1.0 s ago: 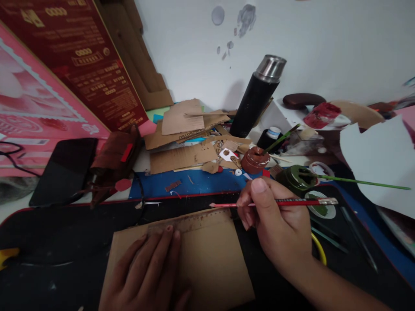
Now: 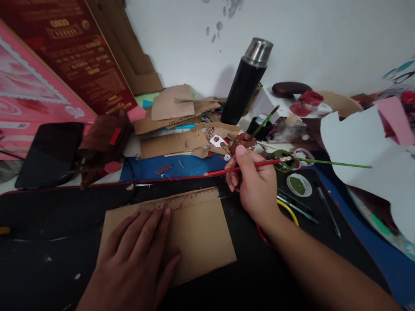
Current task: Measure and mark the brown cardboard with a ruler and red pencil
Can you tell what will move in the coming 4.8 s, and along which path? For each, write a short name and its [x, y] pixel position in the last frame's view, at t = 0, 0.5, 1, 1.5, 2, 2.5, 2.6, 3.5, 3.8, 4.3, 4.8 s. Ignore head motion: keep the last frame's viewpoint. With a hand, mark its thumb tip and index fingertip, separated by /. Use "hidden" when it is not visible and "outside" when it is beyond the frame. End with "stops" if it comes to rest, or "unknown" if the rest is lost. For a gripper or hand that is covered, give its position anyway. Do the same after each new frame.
red pencil: [248, 167] [234, 169] [232, 168] [229, 169] [228, 172] stops
right hand: [235, 142]/[229, 168] [224, 147]/[221, 172] [223, 146]/[220, 169] [219, 148]/[217, 172] [213, 153]/[213, 177] [208, 159]/[209, 181] stops

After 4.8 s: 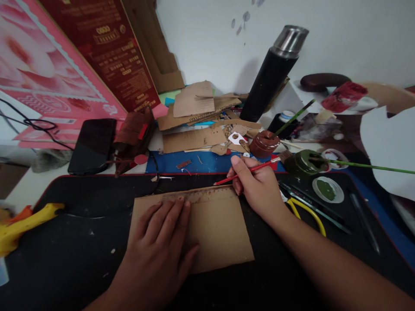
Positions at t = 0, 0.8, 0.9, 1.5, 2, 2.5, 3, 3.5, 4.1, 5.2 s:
red pencil: [248, 172] [249, 170] [249, 171] [247, 171] [247, 171] [247, 172] [252, 170] [251, 171] [254, 169] [258, 167]
right hand: [230, 155]/[229, 177] [235, 149]/[235, 173] [234, 151]/[234, 175] [232, 153]/[232, 176] [232, 152]/[232, 176] [230, 154]/[232, 178] [235, 150]/[236, 176] [234, 152]/[235, 176] [237, 150]/[239, 175] [243, 149]/[243, 176]

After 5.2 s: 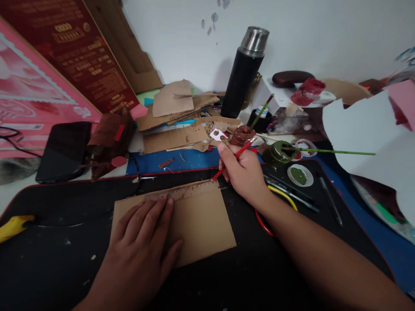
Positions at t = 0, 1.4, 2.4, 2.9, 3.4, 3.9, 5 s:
red pencil: [233, 159] [234, 160] [221, 167] stops
right hand: [218, 143]/[221, 169] [217, 144]/[220, 169] [205, 150]/[207, 173] stops

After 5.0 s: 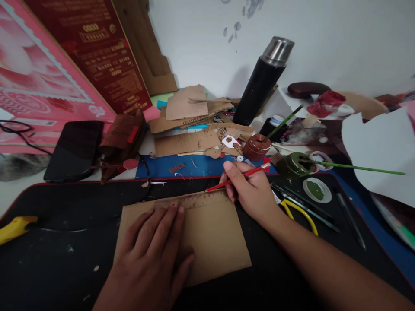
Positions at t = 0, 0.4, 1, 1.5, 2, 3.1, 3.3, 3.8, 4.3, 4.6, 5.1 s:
left hand: [187, 247]/[186, 211] [189, 248]/[187, 210] [187, 247]/[187, 211] [187, 249]/[185, 211] [186, 248]/[187, 210] [186, 247]/[186, 210] [186, 248]/[185, 211] [186, 248]/[186, 211] [187, 247]/[186, 210] [187, 247]/[185, 212] [203, 274]/[187, 213]
right hand: [223, 161]/[222, 183] [222, 161]/[220, 184] [221, 161]/[221, 182] [222, 161]/[222, 183] [221, 161]/[222, 183] [219, 163]/[221, 184] [223, 160]/[222, 181] [229, 155]/[228, 180] [226, 158]/[225, 181] [226, 158]/[225, 181] [232, 152]/[227, 176]

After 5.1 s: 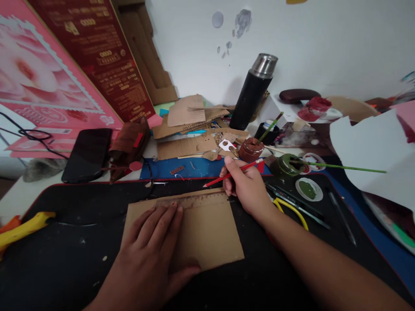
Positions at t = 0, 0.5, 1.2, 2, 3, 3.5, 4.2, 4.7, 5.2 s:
red pencil: [233, 174] [230, 176] [217, 182] [231, 175] [238, 173] [235, 173] stops
clear plastic ruler: [193, 201] [191, 210] [187, 215] [186, 215] [216, 200] [218, 196] stops
left hand: [199, 264]/[185, 209] [202, 276]/[185, 220] [202, 275]/[188, 226] [211, 283]/[195, 226] [229, 258]/[211, 209] [229, 255]/[215, 205] [228, 249]/[214, 205] stops
right hand: [223, 154]/[221, 175] [221, 157]/[217, 179] [207, 165]/[207, 184] [224, 156]/[219, 175] [229, 155]/[223, 175] [223, 155]/[220, 177] [221, 153]/[220, 175] stops

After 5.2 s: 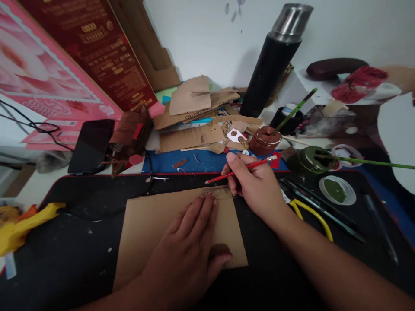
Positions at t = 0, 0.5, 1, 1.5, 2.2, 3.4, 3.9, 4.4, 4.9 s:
red pencil: [241, 170] [241, 169] [248, 164] [245, 165] [245, 167] [249, 162] [244, 166] [243, 168] [243, 173]
left hand: [231, 253]/[219, 204] [229, 251]/[219, 204] [227, 250]/[219, 205] [225, 248]/[218, 203] stops
right hand: [225, 151]/[224, 174] [225, 149]/[224, 173] [235, 141]/[233, 166] [232, 144]/[231, 168] [230, 147]/[230, 172] [238, 140]/[237, 163] [230, 148]/[230, 169] [226, 151]/[228, 173] [221, 161]/[220, 179]

